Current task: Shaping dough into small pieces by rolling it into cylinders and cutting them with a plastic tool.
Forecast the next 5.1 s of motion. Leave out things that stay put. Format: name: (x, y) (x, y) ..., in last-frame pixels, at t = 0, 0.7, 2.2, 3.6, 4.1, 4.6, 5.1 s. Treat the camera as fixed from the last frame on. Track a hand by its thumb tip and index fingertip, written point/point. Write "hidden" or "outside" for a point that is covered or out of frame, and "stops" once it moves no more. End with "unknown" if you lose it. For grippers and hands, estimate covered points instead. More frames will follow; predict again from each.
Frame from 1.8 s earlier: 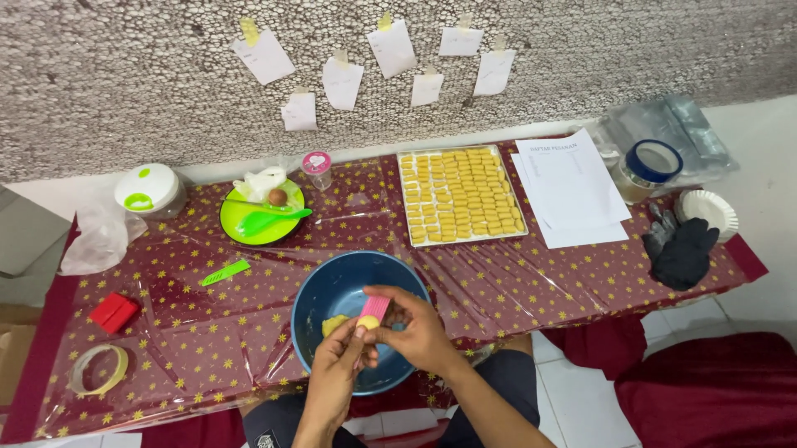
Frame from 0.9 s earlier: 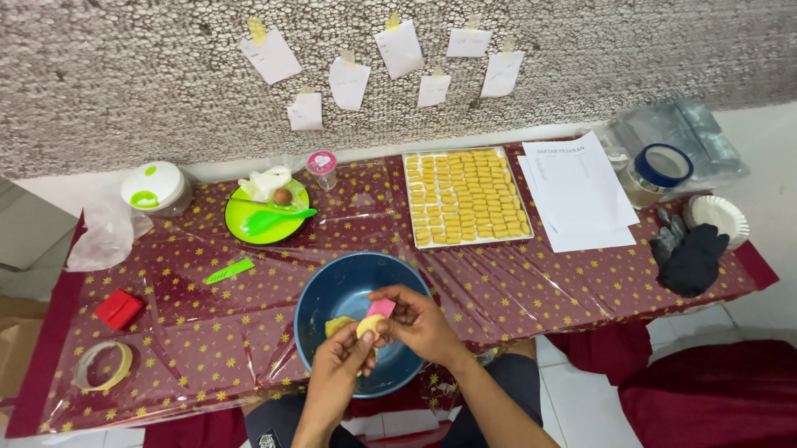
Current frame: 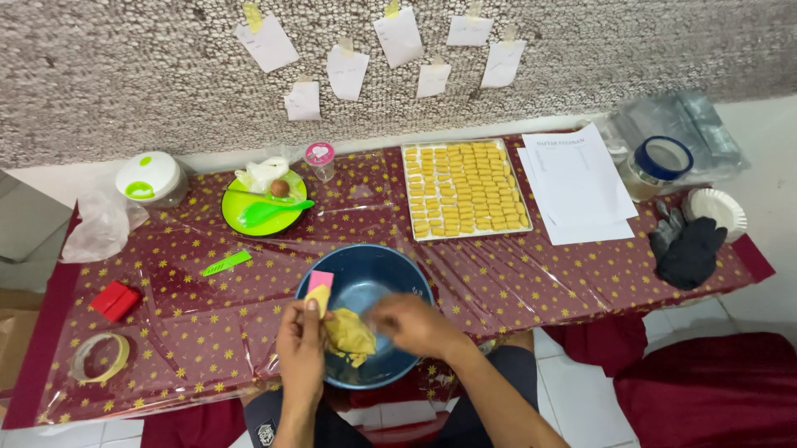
pink ridged plastic dough tool: (319, 291) (370, 297) (372, 298) (368, 306) (367, 305) (368, 309) (355, 303)
small piece of yellow dough: (316, 300) (367, 307) (366, 309) (365, 309) (364, 308) (368, 309) (355, 304)
left hand: (314, 302)/(321, 312) (360, 303)/(369, 316) (366, 307)/(377, 317) (371, 309)/(378, 319) (368, 308)/(376, 318) (367, 310)/(364, 332) (353, 308)/(353, 322)
right hand: (373, 318)/(363, 312) (368, 310)/(365, 279) (369, 301)/(362, 286) (371, 293)/(369, 296) (371, 291)/(371, 292) (374, 289)/(373, 298) (367, 309)/(361, 308)

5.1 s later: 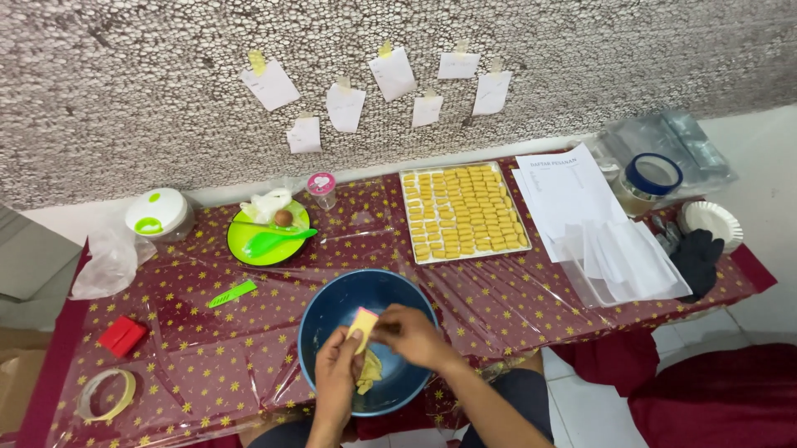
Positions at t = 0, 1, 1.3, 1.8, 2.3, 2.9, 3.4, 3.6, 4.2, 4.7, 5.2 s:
pink ridged plastic dough tool: (361, 329) (374, 350) (370, 351) (367, 346) (369, 345) (354, 356) (358, 364) (358, 368) (365, 360) (367, 357) (370, 355)
small piece of yellow dough: (361, 330) (374, 352) (370, 352) (367, 349) (369, 347) (355, 333) (361, 337) (360, 340) (369, 334) (373, 332) (376, 333)
left hand: (359, 334)/(359, 348) (367, 348)/(384, 361) (364, 343)/(377, 363) (356, 342)/(372, 364) (359, 342)/(376, 364) (328, 332)/(366, 321) (333, 336)/(360, 314) (333, 338)/(364, 314) (335, 340)/(374, 318) (336, 341)/(379, 326) (336, 343)/(384, 326)
right hand: (372, 334)/(367, 333) (373, 332)/(371, 332) (370, 330)/(368, 331) (371, 334)/(361, 329) (374, 328)/(366, 330) (356, 348)/(352, 306) (353, 365)/(349, 312) (354, 366)/(349, 315) (355, 352)/(354, 311) (359, 347)/(359, 307) (357, 336)/(360, 300)

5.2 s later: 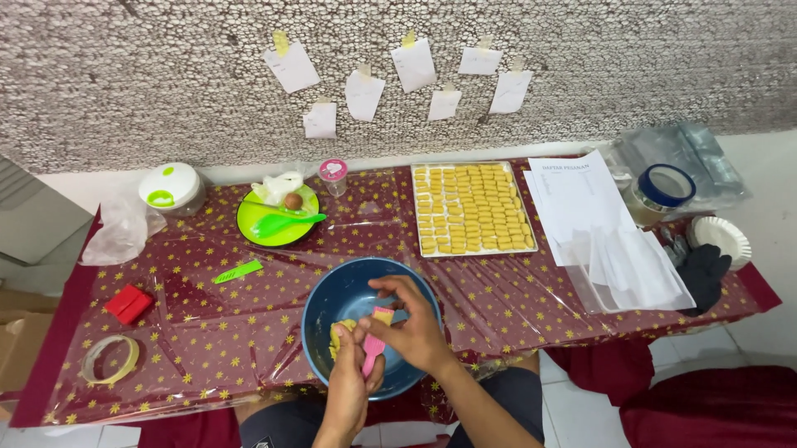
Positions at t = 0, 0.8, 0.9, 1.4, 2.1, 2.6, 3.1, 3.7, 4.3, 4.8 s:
pink ridged plastic dough tool: (374, 341) (380, 346) (381, 347) (379, 341) (390, 347) (371, 333) (368, 334) (328, 313) (323, 293) (335, 292)
small piece of yellow dough: (381, 320) (383, 327) (385, 327) (392, 332) (395, 329) (421, 277) hidden hidden hidden hidden
left hand: (341, 327)/(389, 315) (372, 332)/(385, 317) (374, 331)/(389, 319) (387, 336)/(402, 335) (387, 330)/(404, 347) (367, 334)/(378, 340) (367, 334)/(378, 341) (328, 320)/(336, 317) (327, 306)/(337, 288) (339, 313)/(350, 295)
right hand: (362, 321)/(367, 287) (372, 304)/(373, 283) (374, 303)/(375, 283) (380, 304)/(381, 289) (399, 294)/(386, 292) (422, 281)/(419, 273) (425, 236)/(424, 228) (403, 248)/(399, 242) (361, 340)/(351, 312) (372, 349)/(352, 333)

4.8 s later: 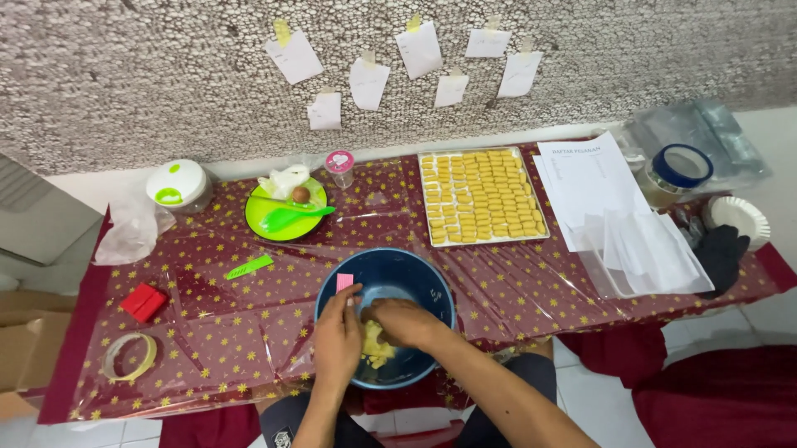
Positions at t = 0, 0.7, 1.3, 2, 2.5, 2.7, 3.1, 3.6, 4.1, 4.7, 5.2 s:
pink ridged plastic dough tool: (345, 285) (360, 298) (364, 295) (337, 301) (363, 286) (381, 300) (357, 301) (327, 301) (336, 298) stops
left hand: (350, 305)/(360, 287) (370, 339)/(369, 312) (374, 328)/(368, 323) (338, 300)/(335, 277) (312, 318)/(349, 295) (320, 323)/(336, 288) (337, 318)/(343, 300) (342, 300)/(334, 280) (349, 296)/(342, 277) stops
right hand: (384, 340)/(363, 325) (379, 338)/(377, 335) (378, 327)/(377, 324) (363, 358)/(347, 340) (334, 388)/(301, 344) (356, 418)/(318, 317) (343, 323)/(331, 291) (397, 333)/(378, 325) (392, 331)/(378, 331) (391, 332)/(383, 329) (409, 340)/(402, 340)

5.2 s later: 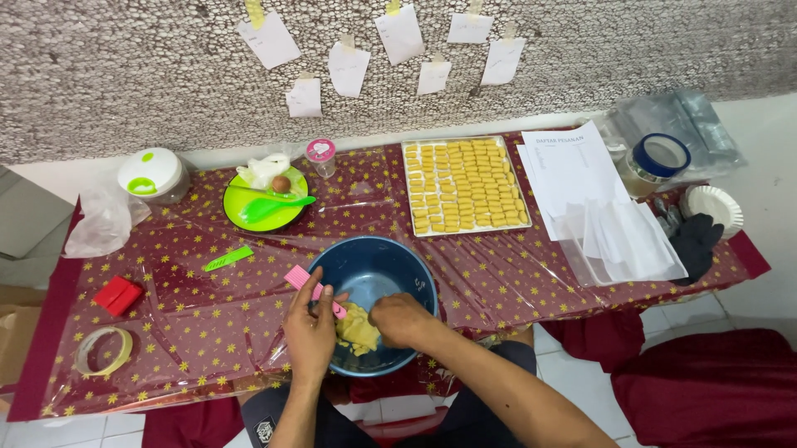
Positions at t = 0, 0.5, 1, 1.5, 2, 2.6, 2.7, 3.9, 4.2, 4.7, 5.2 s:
pink ridged plastic dough tool: (315, 291) (318, 282) (329, 288) (350, 279) (385, 290) (392, 302) (372, 290) (408, 311) (408, 309) (361, 282) (406, 306)
left hand: (329, 289)/(323, 269) (287, 282)/(314, 256) (318, 285)/(325, 263) (311, 293)/(346, 250) (323, 301)/(360, 262) (340, 284)/(357, 266) (334, 289)/(368, 271) (349, 312)/(381, 285) (357, 327)/(331, 284) (299, 293)/(364, 260) (314, 297)/(368, 269)
right hand: (393, 332)/(386, 332) (354, 321)/(352, 313) (341, 348)/(328, 337) (327, 390)/(273, 325) (327, 380)/(279, 299) (312, 374)/(292, 286) (318, 408)/(274, 333) (332, 394)/(291, 299) (334, 439)/(271, 358) (313, 404)/(277, 368) (346, 405)/(307, 314)

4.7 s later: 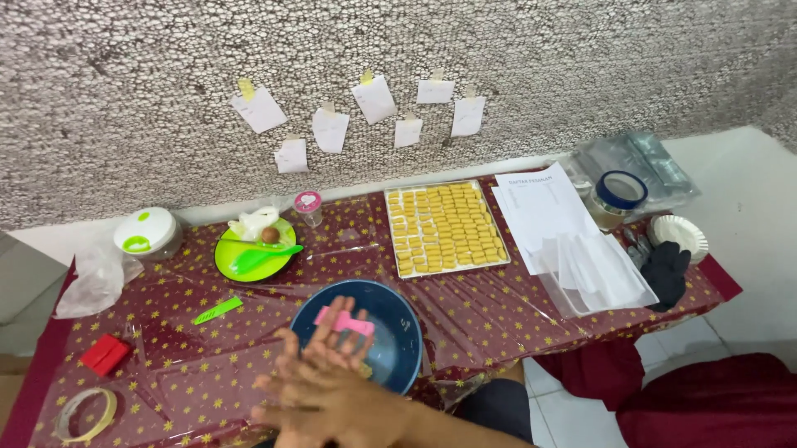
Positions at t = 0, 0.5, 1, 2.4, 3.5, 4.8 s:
pink ridged plastic dough tool: (345, 322) (389, 345) (368, 351) (344, 317) (334, 325) (362, 343)
small piece of yellow dough: hidden hidden hidden hidden (329, 370) (358, 354)
left hand: (286, 336)/(347, 301) (301, 341)/(352, 310) (315, 362)/(355, 332) (298, 363)/(344, 310) (312, 331)/(328, 304) (353, 362)/(359, 343)
right hand: (297, 444)/(262, 409) (325, 437)/(289, 352) outside/(290, 393) outside/(259, 393) (330, 381)/(323, 364) (359, 356)/(358, 319)

